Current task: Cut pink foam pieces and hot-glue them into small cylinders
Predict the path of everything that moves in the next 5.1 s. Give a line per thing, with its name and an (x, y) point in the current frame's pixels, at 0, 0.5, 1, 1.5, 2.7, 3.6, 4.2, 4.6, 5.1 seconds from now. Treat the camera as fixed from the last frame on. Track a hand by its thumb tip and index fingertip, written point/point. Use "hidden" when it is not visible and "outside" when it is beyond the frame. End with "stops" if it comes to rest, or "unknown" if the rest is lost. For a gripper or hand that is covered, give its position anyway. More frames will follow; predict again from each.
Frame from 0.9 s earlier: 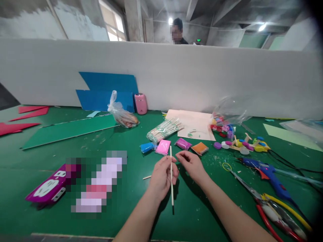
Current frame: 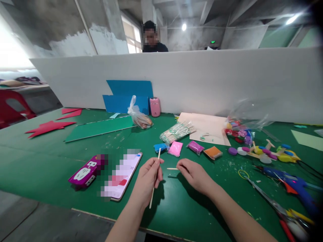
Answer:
long wooden stick: (155, 178) (178, 155) (190, 166) (188, 167) (171, 165) stops
short wooden stick: (175, 169) (197, 165) (203, 162) (198, 156) (199, 159) (198, 159) (198, 156) (196, 155) (196, 154)
red and yellow scissors: (284, 214) (284, 214) (284, 214) (284, 214) (293, 220) (247, 195) (226, 186) stops
left hand: (160, 159)/(164, 163) (189, 154)/(187, 159) (203, 157)/(201, 166) (197, 154)/(198, 162) (199, 160)/(199, 166) (198, 160)/(201, 164) (200, 160)/(203, 164) (200, 163)/(202, 170) (200, 164)/(203, 170)
right hand: (180, 167)/(178, 171) (198, 157)/(199, 163) (203, 151)/(199, 150) (198, 154)/(196, 154) outside/(310, 223) (249, 203)/(246, 190) (230, 196)/(225, 178) (228, 194)/(223, 177) (226, 196)/(221, 176)

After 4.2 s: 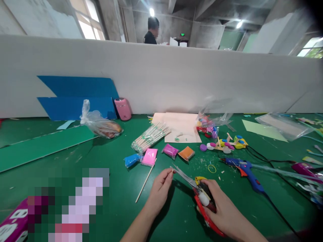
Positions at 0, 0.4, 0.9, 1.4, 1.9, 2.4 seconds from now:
red and yellow scissors: (199, 192) (198, 193) (198, 194) (198, 193) (199, 194) (200, 182)
left hand: (174, 173)/(177, 175) (175, 175)/(177, 182) (174, 177)/(178, 183) (174, 177)/(175, 187) (174, 180)/(178, 187) (170, 176)/(172, 177)
right hand: (203, 203)/(199, 185) (201, 202)/(197, 184) (200, 206)/(194, 184) (200, 205)/(195, 183) (198, 214)/(197, 191) (200, 185)/(201, 183)

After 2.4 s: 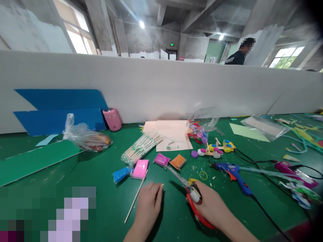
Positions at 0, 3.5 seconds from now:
clear bag of bottle caps: (198, 128) (175, 141)
left hand: (162, 188)/(164, 189) (165, 138)/(172, 138)
right hand: (192, 194)/(193, 193) (169, 125)/(168, 124)

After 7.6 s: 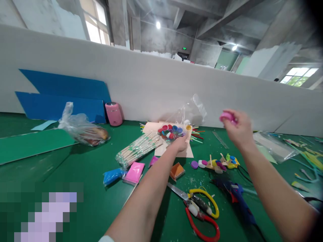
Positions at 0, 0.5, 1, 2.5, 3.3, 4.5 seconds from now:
red and yellow scissors: (193, 204) (193, 204) (193, 204) (198, 206) (208, 216) (187, 206)
pink bottle cap: hidden hidden (165, 223) (166, 218) (166, 218) (179, 207)
pink bottle cap: hidden hidden (156, 228) (139, 241) outside hidden
pink bottle cap: hidden hidden (156, 216) (149, 226) (150, 226) hidden
pink bottle cap: hidden hidden (156, 207) (157, 211) (157, 211) (163, 187)

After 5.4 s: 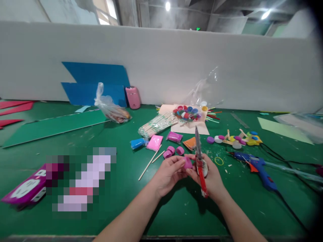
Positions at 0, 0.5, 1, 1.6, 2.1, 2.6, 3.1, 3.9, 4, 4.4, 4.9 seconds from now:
red and yellow scissors: (200, 167) (214, 182) (215, 192) (214, 195) (212, 198) (209, 197) (209, 198) (209, 200) (209, 200) stops
pink bottle cap: (187, 163) (179, 156) (178, 158) (181, 154) (180, 156) stops
left hand: (187, 160)/(189, 161) (177, 152)/(182, 152) (178, 154)/(182, 153) (180, 157)/(182, 150) (178, 155)/(181, 152) (177, 154)/(180, 152) (178, 154)/(181, 153) (178, 155)/(180, 154) (178, 155)/(180, 154) stops
right hand: (188, 170)/(192, 159) (207, 189)/(212, 180) (211, 203)/(212, 191) (211, 211)/(216, 209) (212, 216)/(209, 210) (208, 211)/(208, 212) (206, 213)/(208, 219) (206, 213)/(217, 219) (205, 214)/(218, 220) (200, 210)/(214, 215) (202, 211)/(215, 216)

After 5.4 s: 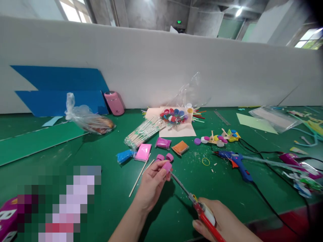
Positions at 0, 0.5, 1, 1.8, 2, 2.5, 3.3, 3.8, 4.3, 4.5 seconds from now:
red and yellow scissors: (198, 207) (199, 210) (201, 211) (207, 218) (206, 215) (205, 212) (207, 204) stops
pink bottle cap: (167, 167) (165, 173) (165, 176) (172, 183) (172, 182) (172, 179) (169, 180) (168, 182) stops
left hand: (167, 169)/(169, 163) (164, 175)/(165, 169) (167, 180)/(166, 172) (177, 188)/(175, 184) (177, 187)/(175, 183) (177, 184)/(173, 177) (175, 186)/(169, 177) (174, 189)/(168, 180) stops
right hand: (196, 224)/(205, 224) (199, 230)/(205, 226) (200, 234)/(207, 227) (206, 237)/(210, 232) (205, 234)/(207, 232) (205, 233)/(204, 228) (204, 223)/(207, 204) (205, 216)/(210, 202) (206, 219)/(214, 207) (205, 220)/(212, 207)

